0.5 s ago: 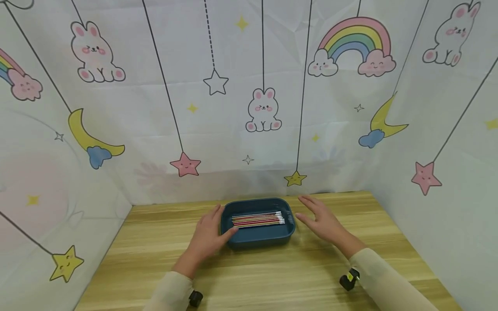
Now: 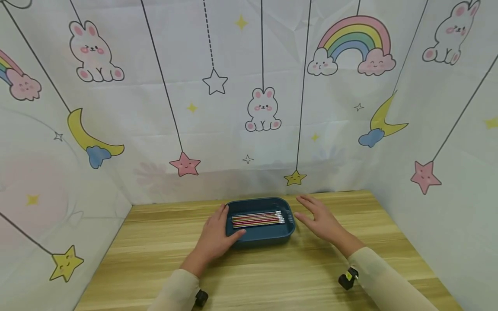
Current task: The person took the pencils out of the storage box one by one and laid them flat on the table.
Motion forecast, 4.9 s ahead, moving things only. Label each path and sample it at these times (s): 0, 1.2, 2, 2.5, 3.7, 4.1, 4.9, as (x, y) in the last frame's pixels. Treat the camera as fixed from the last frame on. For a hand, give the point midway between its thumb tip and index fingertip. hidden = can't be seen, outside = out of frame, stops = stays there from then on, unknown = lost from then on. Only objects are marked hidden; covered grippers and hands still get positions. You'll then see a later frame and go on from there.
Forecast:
right hand: (291, 204) (276, 206) (253, 214) (249, 220) (248, 225) stops

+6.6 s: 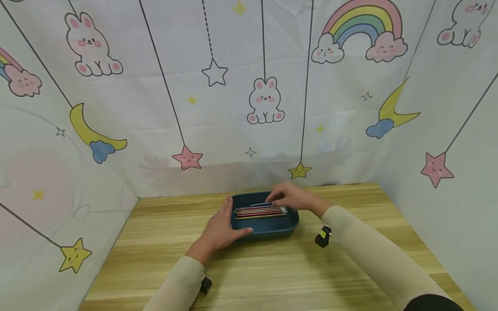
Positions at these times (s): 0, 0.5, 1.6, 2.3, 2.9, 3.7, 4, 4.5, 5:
blue striped pencil: (275, 203) (293, 200) (325, 194) (326, 200) stops
right hand: (264, 203) (282, 199) (313, 194) (314, 199) (312, 200) (312, 200) (312, 200) (311, 197) (299, 193)

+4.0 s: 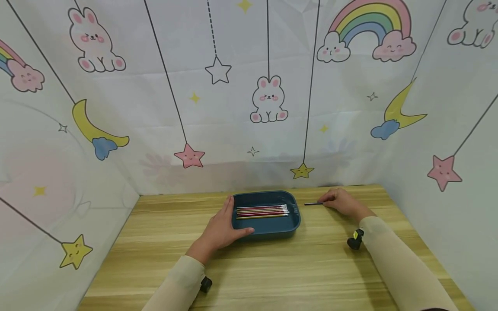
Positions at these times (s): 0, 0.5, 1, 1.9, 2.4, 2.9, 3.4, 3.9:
right hand: (314, 201) (314, 198) (301, 194) (274, 199) (258, 207) (250, 212) (249, 216) (249, 217)

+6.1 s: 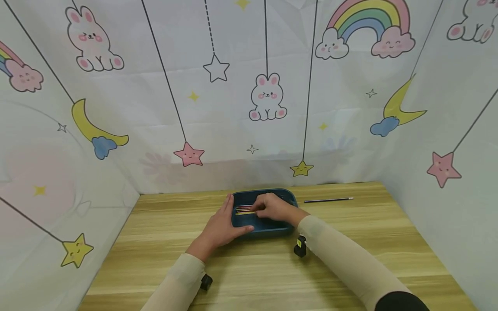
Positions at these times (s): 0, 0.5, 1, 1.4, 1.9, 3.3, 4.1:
yellow striped pencil: (261, 213) (262, 207) (272, 200) (286, 199) (303, 197) (330, 197) (331, 202)
right hand: (249, 212) (250, 207) (261, 200) (275, 199) (291, 197) (317, 197) (317, 202)

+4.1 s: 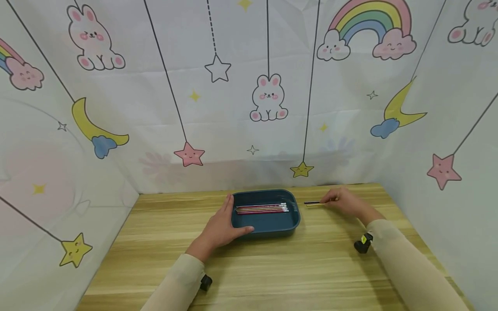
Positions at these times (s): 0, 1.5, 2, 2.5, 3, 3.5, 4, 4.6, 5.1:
right hand: (317, 203) (315, 203) (315, 203) (312, 199) (298, 196) (283, 197) (270, 201) (258, 205) (254, 208)

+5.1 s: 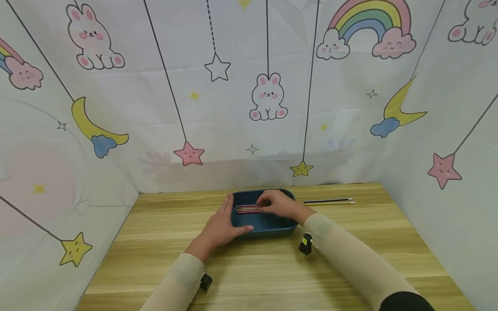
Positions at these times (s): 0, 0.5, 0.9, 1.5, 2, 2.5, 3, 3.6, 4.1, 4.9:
red striped pencil: (262, 212) (262, 212) (262, 212) (263, 215) (263, 214) (263, 212) (263, 210) (263, 206) (274, 199) (305, 195)
right hand: (253, 208) (250, 210) (250, 211) (249, 214) (249, 214) (249, 212) (249, 211) (250, 207) (261, 199) (292, 197)

